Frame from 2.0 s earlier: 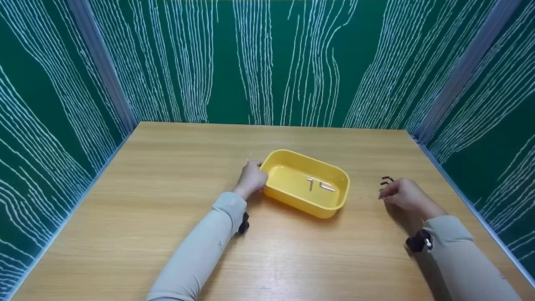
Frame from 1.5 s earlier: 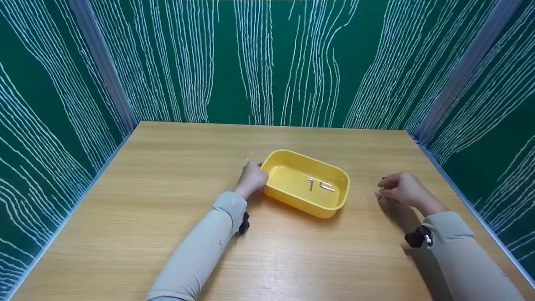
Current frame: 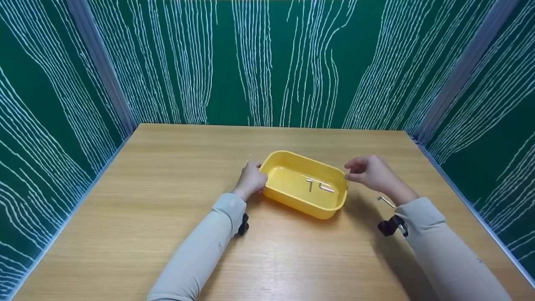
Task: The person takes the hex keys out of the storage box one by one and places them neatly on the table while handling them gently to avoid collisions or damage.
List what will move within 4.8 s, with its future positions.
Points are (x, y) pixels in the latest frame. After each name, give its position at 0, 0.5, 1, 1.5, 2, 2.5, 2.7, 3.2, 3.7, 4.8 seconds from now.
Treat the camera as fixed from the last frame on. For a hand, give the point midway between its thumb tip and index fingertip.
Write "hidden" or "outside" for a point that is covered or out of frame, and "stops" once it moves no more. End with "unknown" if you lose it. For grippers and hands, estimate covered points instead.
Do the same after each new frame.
right hand: (356, 171) (346, 171) (335, 174) (328, 177) (324, 179) (320, 183) (319, 185) (318, 188) stops

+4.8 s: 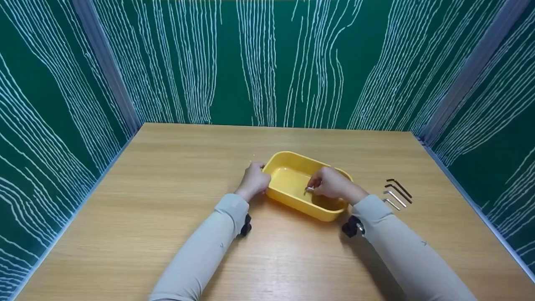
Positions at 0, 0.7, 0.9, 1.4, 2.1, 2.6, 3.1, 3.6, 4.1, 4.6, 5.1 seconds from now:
small silver hex key: (309, 190) (315, 183) (317, 182) (323, 180) (333, 176) (339, 174) (347, 175) (354, 176) (362, 178) (370, 185) (376, 193)
right hand: (321, 190) (326, 184) (329, 183) (335, 181) (346, 176) (351, 174) (359, 175) (366, 175) (374, 179) (380, 186) (388, 194)

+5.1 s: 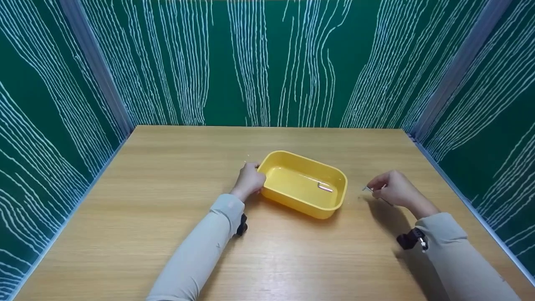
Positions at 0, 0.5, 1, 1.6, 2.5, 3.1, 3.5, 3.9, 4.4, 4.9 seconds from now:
small silver hex key: (369, 189) (375, 197) (379, 202) stops
right hand: (381, 190) (386, 198) (392, 204) (392, 205) (387, 187) (371, 181) (359, 177) (351, 178) (344, 180) (339, 182)

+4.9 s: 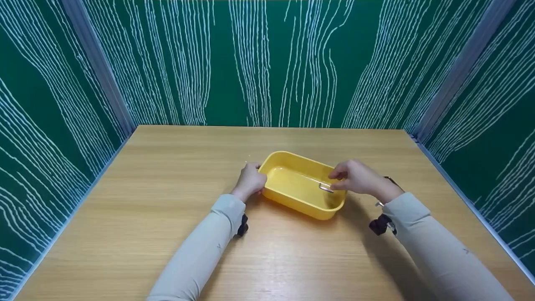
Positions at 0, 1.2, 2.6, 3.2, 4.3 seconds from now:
small silver hex key: (325, 189) (321, 188) (310, 193) (309, 193) (318, 179)
right hand: (341, 183) (326, 191) (320, 194) (319, 193) (331, 180)

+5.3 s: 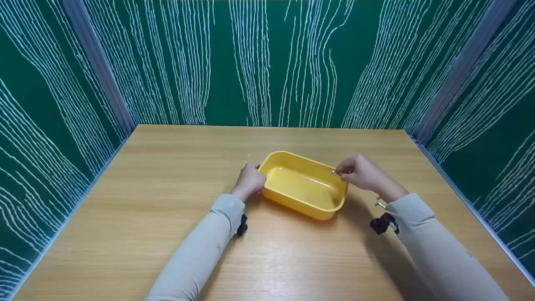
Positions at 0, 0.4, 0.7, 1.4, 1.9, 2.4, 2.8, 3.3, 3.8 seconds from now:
small silver hex key: (336, 173) (345, 174) (353, 175) (365, 181) (370, 193) (376, 206) (379, 210) stops
right hand: (348, 174) (355, 175) (364, 177) (377, 183) (383, 193) (389, 206) (394, 212) stops

